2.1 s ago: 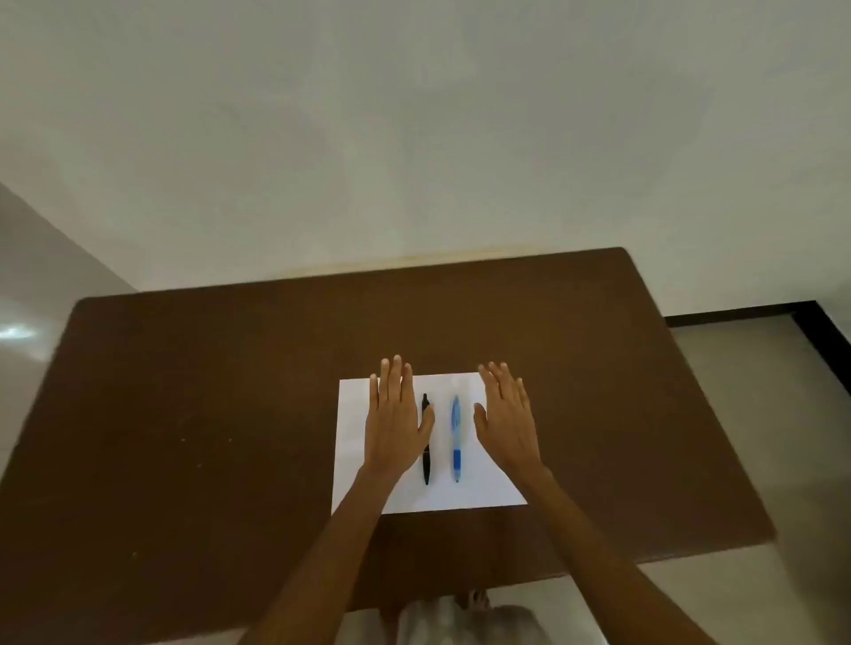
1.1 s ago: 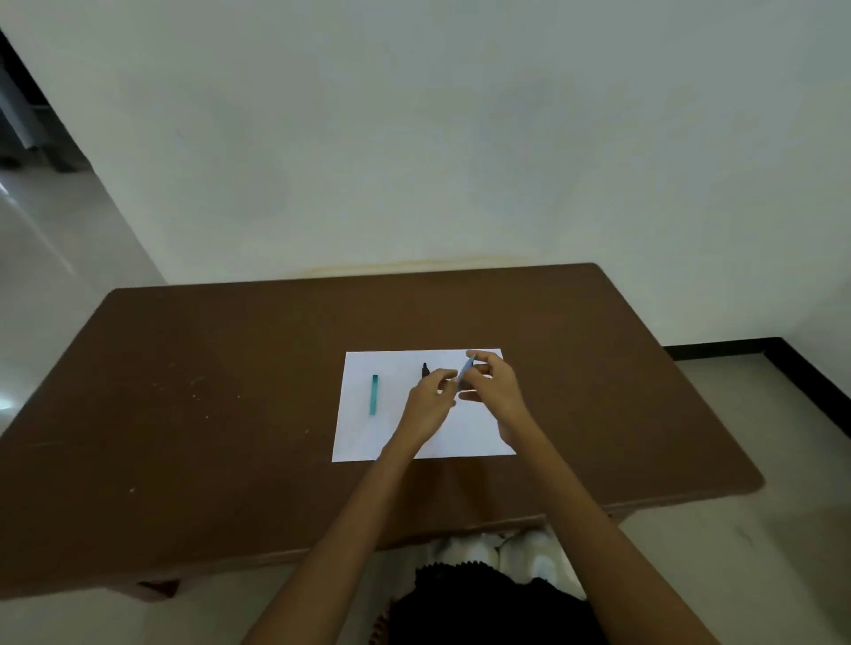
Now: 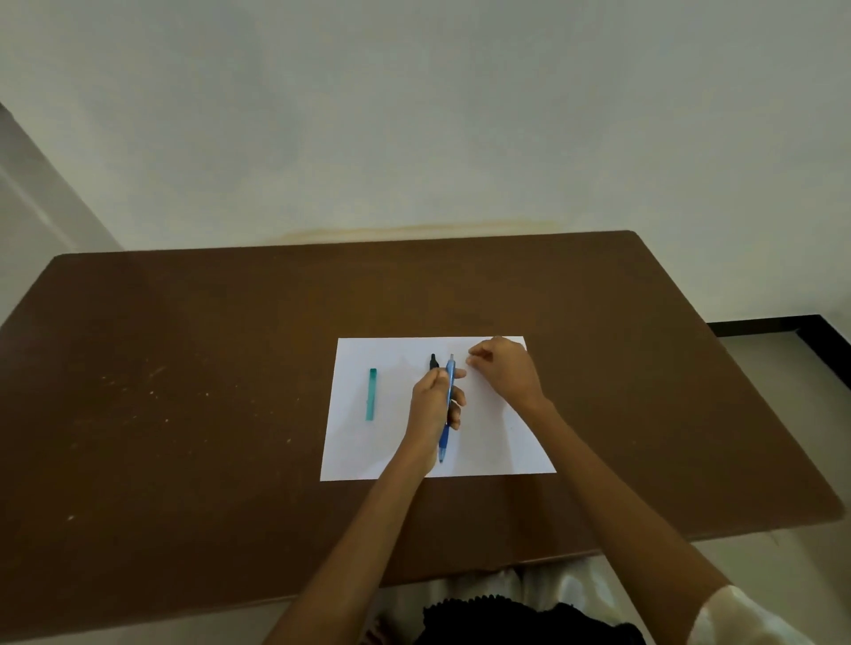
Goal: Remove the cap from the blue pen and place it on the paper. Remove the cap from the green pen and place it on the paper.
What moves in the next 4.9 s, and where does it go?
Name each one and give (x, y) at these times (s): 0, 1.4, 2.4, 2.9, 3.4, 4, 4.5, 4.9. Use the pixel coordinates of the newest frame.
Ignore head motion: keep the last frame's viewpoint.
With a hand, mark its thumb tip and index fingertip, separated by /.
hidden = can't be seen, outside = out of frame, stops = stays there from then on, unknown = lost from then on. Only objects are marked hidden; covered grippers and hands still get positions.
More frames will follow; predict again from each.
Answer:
blue mechanical pencil: (447, 410) (481, 445) (494, 429) (460, 443) stops
tiny grey pencil eraser: (452, 356) (501, 365) stops
translucent green lead tube: (371, 396) (371, 396) (371, 396) (371, 383) (369, 395) (347, 410) (323, 431) (365, 413)
small dark green tube cap: (372, 372) (372, 372) (372, 372) (372, 373) (374, 389) (354, 401) stops
left hand: (437, 368)/(465, 374) (468, 398)/(484, 402) (473, 394)/(466, 379) (384, 377)/(355, 366) (373, 390)/(366, 386) (352, 411)/(345, 401) (335, 402)/(323, 390) (373, 402)/(361, 391)
right hand: (471, 353)/(473, 350) (510, 359)/(510, 348) (483, 403)/(487, 401) (431, 396)/(432, 387) (373, 375)/(371, 375) (353, 387)/(352, 393) (350, 392)/(354, 386) (382, 425)/(382, 426)

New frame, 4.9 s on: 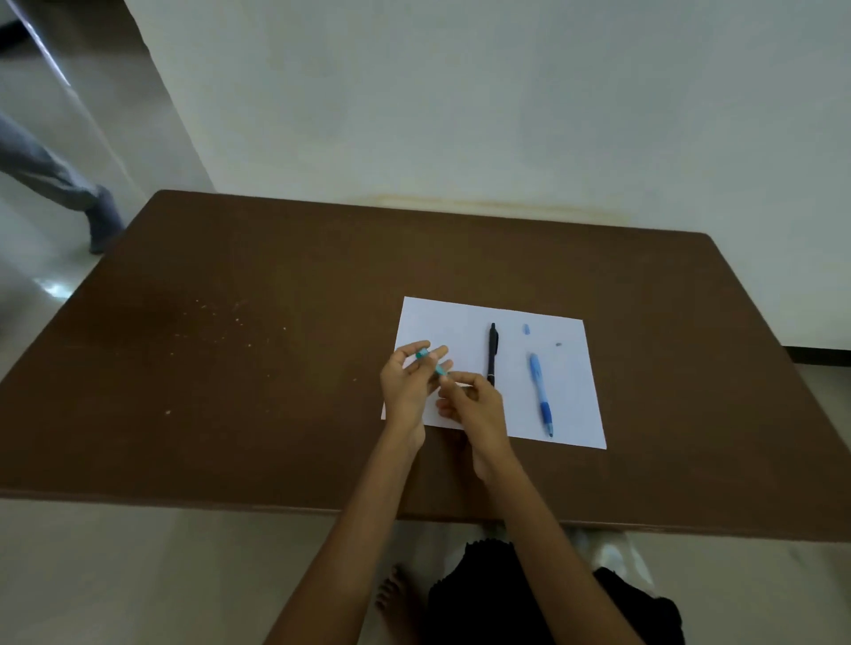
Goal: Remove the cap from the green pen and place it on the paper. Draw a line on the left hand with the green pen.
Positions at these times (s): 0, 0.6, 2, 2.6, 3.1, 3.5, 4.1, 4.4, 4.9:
translucent green lead tube: (432, 363) (453, 385) (494, 363) (484, 363) (471, 366) (477, 361) (501, 351) (513, 353) (499, 358)
left hand: (442, 353)/(430, 342) (395, 365)/(435, 352) (454, 349)/(462, 334) (455, 349)/(460, 329) (435, 364)/(444, 344) (457, 382)/(448, 362) (453, 376)/(440, 376) (447, 375)/(443, 366) (447, 393)/(463, 382)
right hand: (447, 376)/(444, 379) (466, 371)/(454, 371) (508, 352)/(498, 349) (497, 348)/(493, 352) (475, 353)/(479, 349) (478, 352)/(485, 343) (508, 339)/(515, 333) (527, 338)/(526, 337) (512, 343)/(510, 342)

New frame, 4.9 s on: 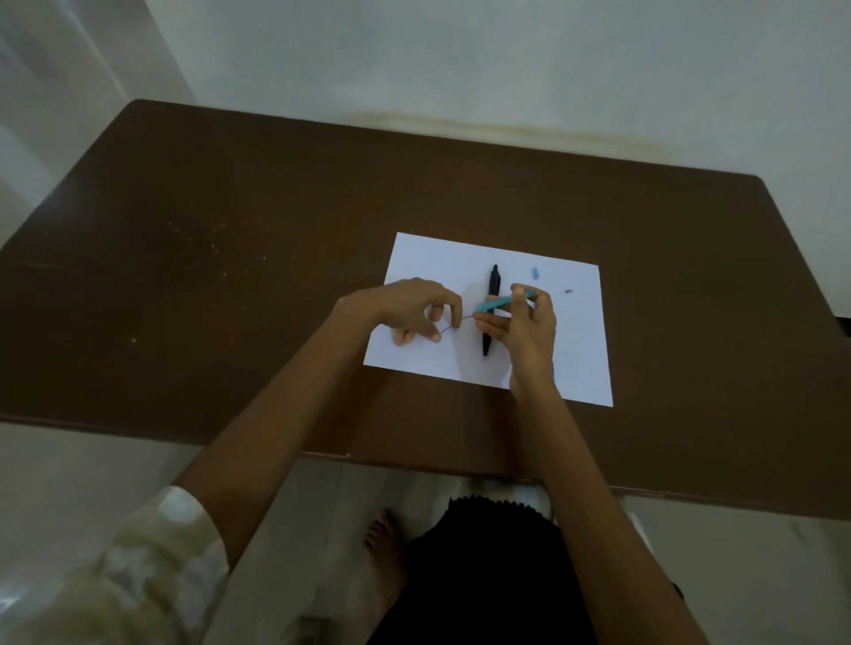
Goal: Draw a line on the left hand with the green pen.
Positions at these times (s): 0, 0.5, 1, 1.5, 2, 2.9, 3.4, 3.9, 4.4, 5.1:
translucent green lead tube: (501, 302) (499, 308) (498, 309) (491, 332) (466, 347) (485, 316) (485, 316) (506, 281) (507, 279) (476, 295)
thin pencil lead: (445, 330) (448, 329) (444, 328) (443, 330) (438, 323) (463, 282) (469, 277) (470, 271) (475, 275) hidden
left hand: (440, 338)/(458, 327) (439, 336)/(457, 321) (440, 337)/(454, 320) (442, 338)/(453, 320) (441, 336)/(443, 313) (462, 284)/(456, 268) (466, 280)/(460, 275) (460, 278)/(453, 273) (470, 281)/(460, 275) (462, 279)/(467, 262)
right hand: (517, 285)/(516, 284) (516, 287)/(513, 287) (514, 286)/(510, 289) (493, 292)/(490, 294) (450, 308)/(451, 317) (477, 273)/(468, 282) (478, 274)/(469, 279) (524, 266)/(516, 262) (524, 262)/(520, 253) (485, 287)/(469, 286)

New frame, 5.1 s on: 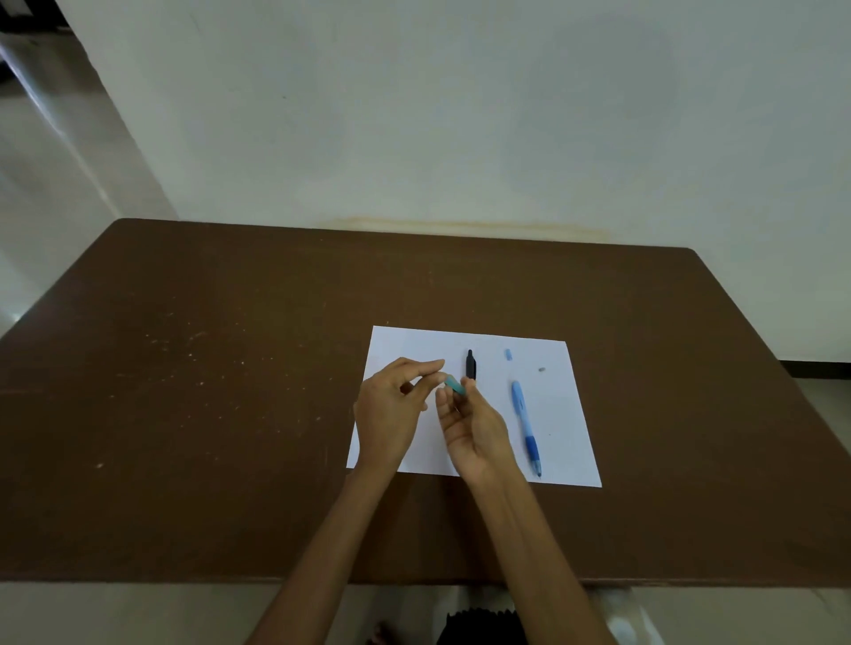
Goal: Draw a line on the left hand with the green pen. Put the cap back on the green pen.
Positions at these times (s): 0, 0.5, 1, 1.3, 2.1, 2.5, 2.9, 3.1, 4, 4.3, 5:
translucent green lead tube: (455, 386) (441, 387) (375, 385) (377, 391) (398, 383) (398, 387) (392, 401) (389, 395) (382, 403) stops
small dark green tube cap: hidden hidden (389, 390) (391, 388) (404, 377) (406, 377) (401, 365) (394, 361) (386, 374) stops
left hand: (439, 373)/(442, 357) (433, 376)/(433, 367) (369, 362)/(364, 359) (376, 370)/(371, 362) (405, 385)/(399, 375) (408, 387)/(403, 373) (399, 370)/(396, 358) (394, 365)/(387, 353) (392, 372)/(387, 357) (443, 394)/(447, 378) (441, 398)/(447, 379)
right hand: (462, 378)/(447, 377) (451, 380)/(429, 382) (399, 381)/(400, 370) (390, 378)/(394, 374) (409, 365)/(405, 357) (412, 372)/(408, 361) (414, 369)/(398, 352) (401, 359)/(392, 354) (432, 349)/(431, 344) (473, 401)/(471, 394) (475, 394)/(466, 388)

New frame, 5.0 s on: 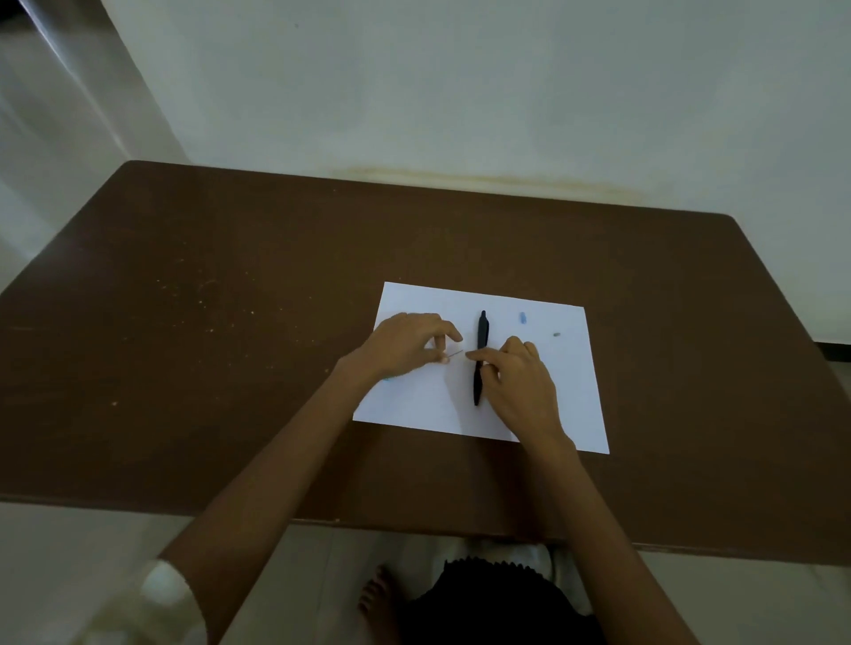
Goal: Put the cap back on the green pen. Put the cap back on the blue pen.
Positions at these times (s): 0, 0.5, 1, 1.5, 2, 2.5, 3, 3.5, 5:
blue mechanical pencil: (526, 383) (526, 383) (526, 383) (526, 383) (526, 383) (526, 383) (542, 398) (585, 358) (560, 317)
left hand: (450, 357)/(458, 339) (454, 357)/(459, 344) (452, 362)/(459, 342) (452, 359)/(457, 340) (452, 359)/(452, 337) (468, 314)/(462, 292) (549, 349)/(515, 352) (576, 331)/(557, 335) (553, 325)/(544, 308)
right hand: (485, 355)/(476, 348) (479, 347)/(468, 341) (476, 346)/(460, 338) (499, 332)/(485, 319) (456, 334)/(458, 350) (495, 321)/(492, 335) (596, 339)/(585, 343) (629, 313)/(618, 313) (574, 311)/(565, 304)

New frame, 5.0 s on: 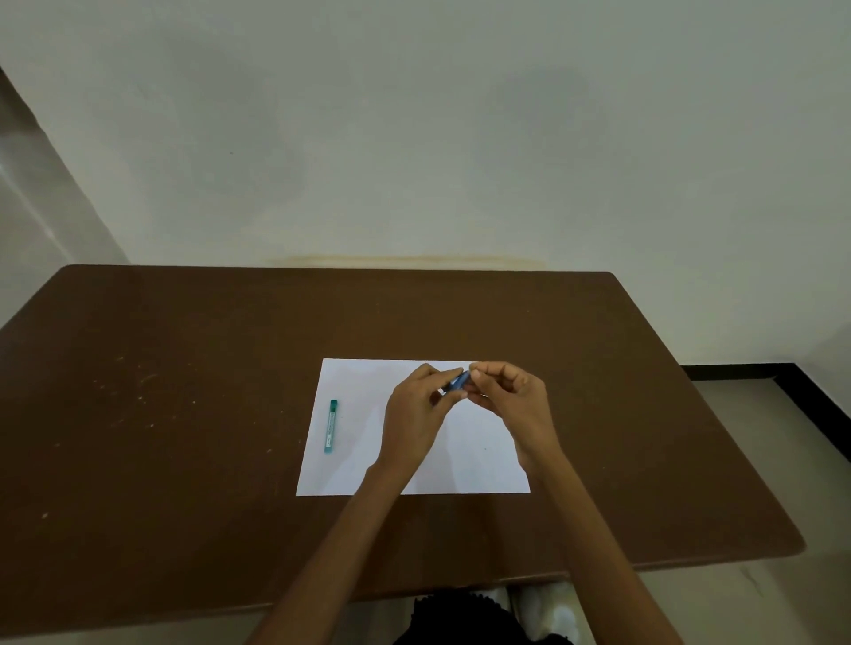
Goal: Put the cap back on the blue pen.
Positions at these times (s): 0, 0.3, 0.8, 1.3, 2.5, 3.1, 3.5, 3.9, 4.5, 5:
blue mechanical pencil: (456, 383) (447, 372) (439, 390) (444, 366) (432, 374) (414, 393) (412, 393) (418, 389) (435, 436) (449, 406)
small blue pencil cap: (446, 378) (446, 378) (446, 378) (446, 378) (446, 378) (446, 378) (449, 382) (449, 335) (478, 362) (465, 370)
tiny grey pencil eraser: (478, 389) (478, 389) (477, 386) (459, 348) (442, 361) (427, 353) (426, 349) (436, 339) (455, 367) hidden
left hand: (462, 387)/(455, 372) (452, 376)/(444, 361) (449, 364)/(440, 353) (453, 368)/(443, 353) (442, 375)/(429, 365) (429, 371)/(418, 360) (428, 370)/(418, 358) (437, 358)/(427, 349) (460, 389)/(444, 374) (465, 387)/(451, 373)
right hand: (475, 373)/(469, 368) (497, 378)/(495, 372) (483, 380)/(480, 382) (470, 346)/(459, 336) (446, 357)/(444, 342) (436, 383)/(446, 367) (451, 379)/(455, 381) (455, 330)/(442, 326) (489, 345)/(470, 347) (476, 359)/(468, 360)

